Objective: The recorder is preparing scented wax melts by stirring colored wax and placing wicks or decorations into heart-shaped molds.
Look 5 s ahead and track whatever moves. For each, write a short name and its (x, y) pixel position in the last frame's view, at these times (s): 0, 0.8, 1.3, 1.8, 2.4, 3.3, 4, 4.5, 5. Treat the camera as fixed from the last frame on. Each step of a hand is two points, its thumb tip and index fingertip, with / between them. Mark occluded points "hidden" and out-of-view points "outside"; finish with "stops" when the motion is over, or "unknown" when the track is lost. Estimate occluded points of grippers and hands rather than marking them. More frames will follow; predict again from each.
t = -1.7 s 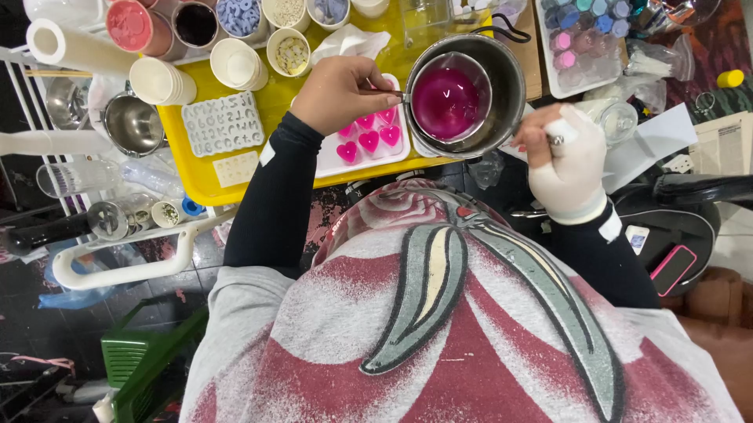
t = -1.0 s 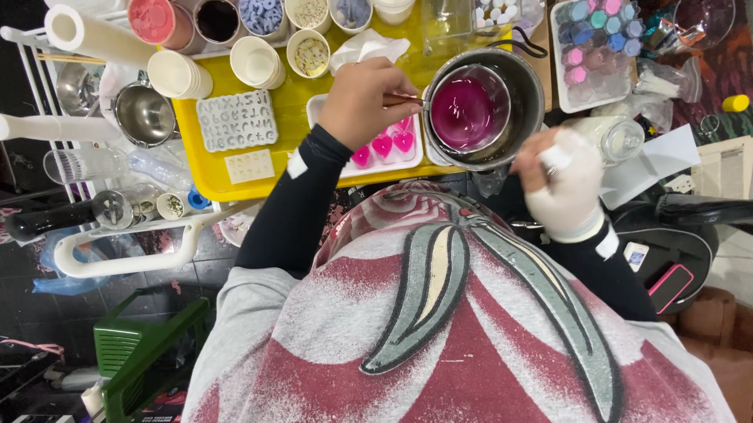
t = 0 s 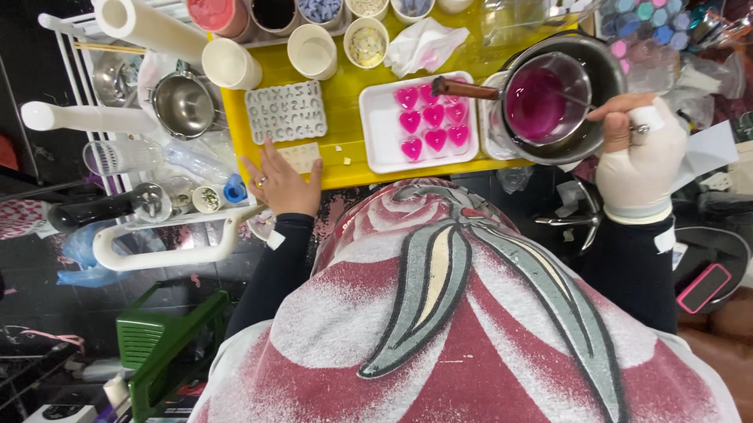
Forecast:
thin metal stirring rod: (594, 108) (627, 115) (628, 116) (628, 117) (626, 116) (633, 106) (642, 110) (642, 112) (635, 114)
small translucent silicone mold: (300, 157) (312, 163) (313, 162) (315, 159) (314, 157) (327, 158) (336, 166) (353, 152) (353, 146)
left hand: (319, 162)/(264, 141) (359, 151)/(352, 146) (361, 155)/(350, 140) (367, 153)/(364, 150) (371, 143)/(366, 136) (329, 177)/(304, 144) (336, 165)/(333, 152) (354, 163)/(353, 157) (352, 157)/(357, 154)
right hand: (605, 108)/(598, 122) (651, 126)/(632, 137) (650, 125)/(631, 137) (651, 131)/(630, 138) (648, 129)/(631, 136) (655, 121)/(638, 135) (666, 129)/(646, 140) (663, 123)/(643, 137) (651, 127)/(634, 138)

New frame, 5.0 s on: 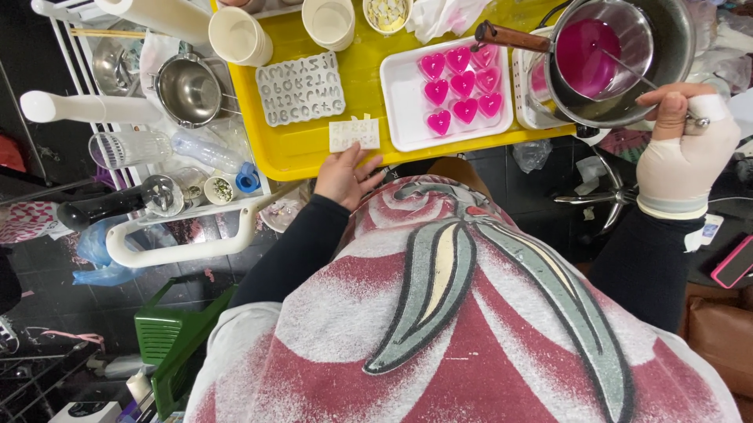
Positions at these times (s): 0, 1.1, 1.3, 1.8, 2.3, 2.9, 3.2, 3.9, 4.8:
thin metal stirring rod: (651, 85) (651, 83) (652, 83) (653, 83) (654, 84) (634, 82) (627, 81) (634, 80) (636, 82)
small translucent silicone mold: (354, 134) (354, 136) (352, 135) (352, 140) (389, 113) stops
white tray with pink heart molds: (446, 94) (446, 94) (446, 94) (446, 94) (446, 94) (446, 94) (437, 101) (429, 103) (427, 104)
left hand: (354, 145)/(359, 142) (353, 158)/(347, 124) (351, 157)/(343, 125) (347, 143)/(339, 128) (385, 120)/(375, 106) (393, 112)/(375, 95) (393, 115)/(375, 101) (383, 111)/(369, 93) (374, 113)/(358, 84)
right hand: (669, 99)/(650, 111) (668, 90)/(648, 105) (670, 91)/(651, 105) (670, 95)/(651, 108) (672, 92)/(654, 101) (646, 86)/(634, 101) (644, 83)/(634, 100) (649, 81)/(640, 99) (653, 82)/(641, 99)

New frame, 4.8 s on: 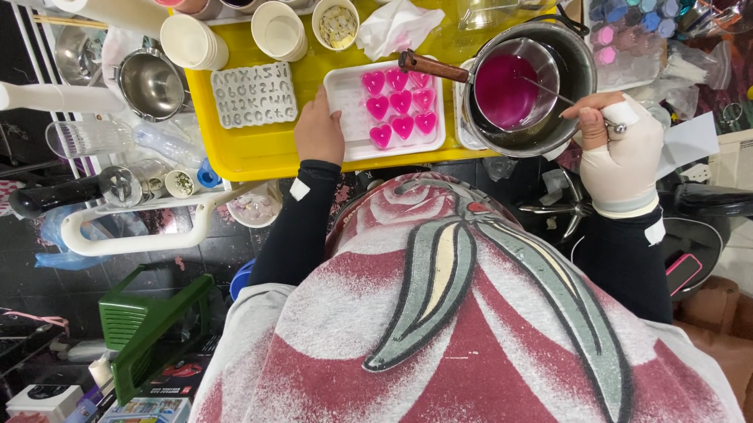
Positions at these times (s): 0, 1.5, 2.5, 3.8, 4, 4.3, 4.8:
small steel pouring pot with wooden handle: (515, 85) (515, 85) (522, 87) (521, 55) (510, 57) (491, 52) (475, 48)
thin metal stirring rod: (569, 102) (522, 130) (576, 107) (582, 103) (574, 103) (555, 101) (532, 97)
left hand: (337, 114)/(321, 84) (382, 67)/(373, 53) (440, 104)/(418, 90) (436, 66)/(422, 71) (428, 66)/(417, 70) (409, 65)/(403, 68) (381, 74)/(372, 81)
right hand: (582, 103)/(575, 118) (530, 141)/(533, 146) (584, 120)/(580, 124) (612, 133)/(585, 131) (607, 132)/(577, 132) (590, 125)/(561, 129) (549, 115)/(536, 117)

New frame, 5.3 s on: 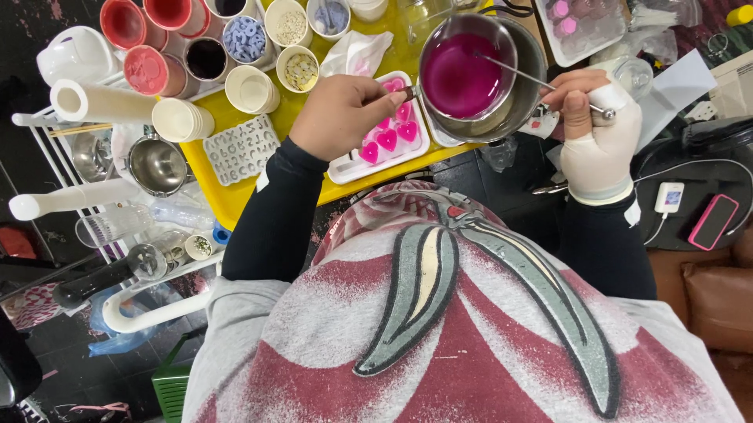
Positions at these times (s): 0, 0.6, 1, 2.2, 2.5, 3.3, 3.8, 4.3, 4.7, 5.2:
small steel pouring pot with wooden handle: (467, 68) (414, 86) (317, 118) (313, 121) (310, 120) (306, 115) stops
thin metal stirring rod: (544, 83) (487, 99) (380, 131) (364, 122) (362, 122) (362, 119) (363, 118) stops
left hand: (401, 98)/(387, 112) (358, 126)/(350, 145) (286, 170)/(292, 176) (291, 168)/(293, 160) (290, 167)/(288, 160) (288, 164)/(284, 157) stops
right hand: (570, 94)/(550, 107) (510, 107)/(498, 116) (401, 141)/(392, 142) (385, 130)/(376, 132) (383, 130)/(374, 131) (383, 129)/(373, 128) stops

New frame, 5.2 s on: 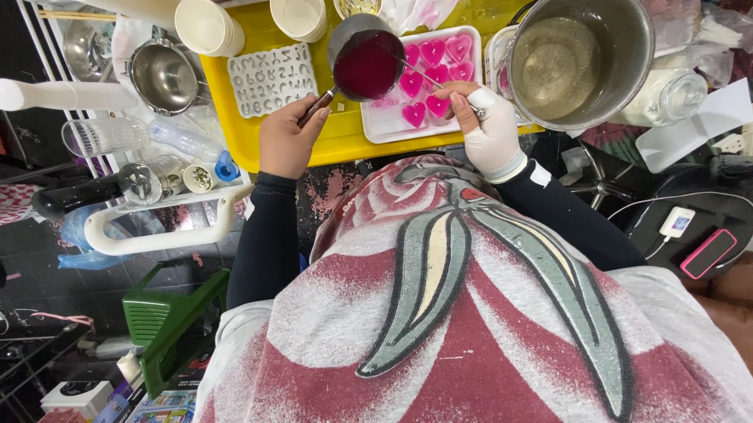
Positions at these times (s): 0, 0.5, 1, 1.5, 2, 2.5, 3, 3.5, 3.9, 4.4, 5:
small steel pouring pot with wooden handle: (366, 59) (359, 55) (341, 48) (329, 47) (328, 51) (327, 49) (324, 46) (323, 43) (317, 44) stops
thin metal stirring rod: (433, 82) (435, 82) (448, 112) (428, 103) (425, 92) (418, 81) (415, 101) (408, 111) (396, 116) (400, 105) (395, 114)
left hand: (325, 111)/(320, 106) (318, 108)/(317, 102) (301, 106)/(311, 107) (292, 113)/(304, 112) (295, 115)/(305, 112) (294, 115)/(304, 111) (292, 114)/(301, 109) (291, 111)/(300, 108) (287, 114)/(296, 107) stops
right hand: (453, 97)/(440, 94) (461, 96)/(445, 96) (477, 143)/(469, 140) (436, 118)/(437, 115) (429, 99)/(429, 99) (414, 86)/(422, 82) (427, 125)/(430, 126) (411, 159)/(412, 147) (405, 165)/(404, 152) stops

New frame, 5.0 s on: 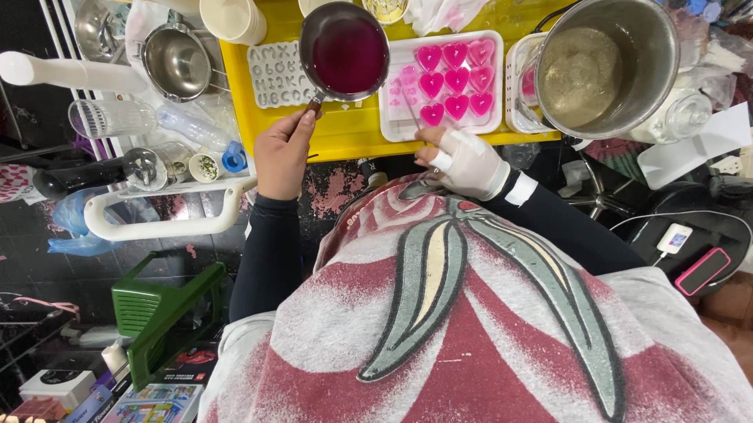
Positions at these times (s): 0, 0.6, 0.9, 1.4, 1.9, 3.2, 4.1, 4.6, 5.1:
thin metal stirring rod: (415, 120) (431, 119) (412, 119) (416, 119) (417, 111) (412, 118) (422, 116) (421, 107) (439, 81)
right hand: (421, 166)/(423, 155) (427, 153)/(428, 142) (420, 168)/(419, 155) (418, 159)/(421, 150) (413, 152)/(415, 139) (409, 160)/(404, 150) (423, 155)/(413, 142) (424, 136)/(415, 127) (439, 83)/(440, 81)

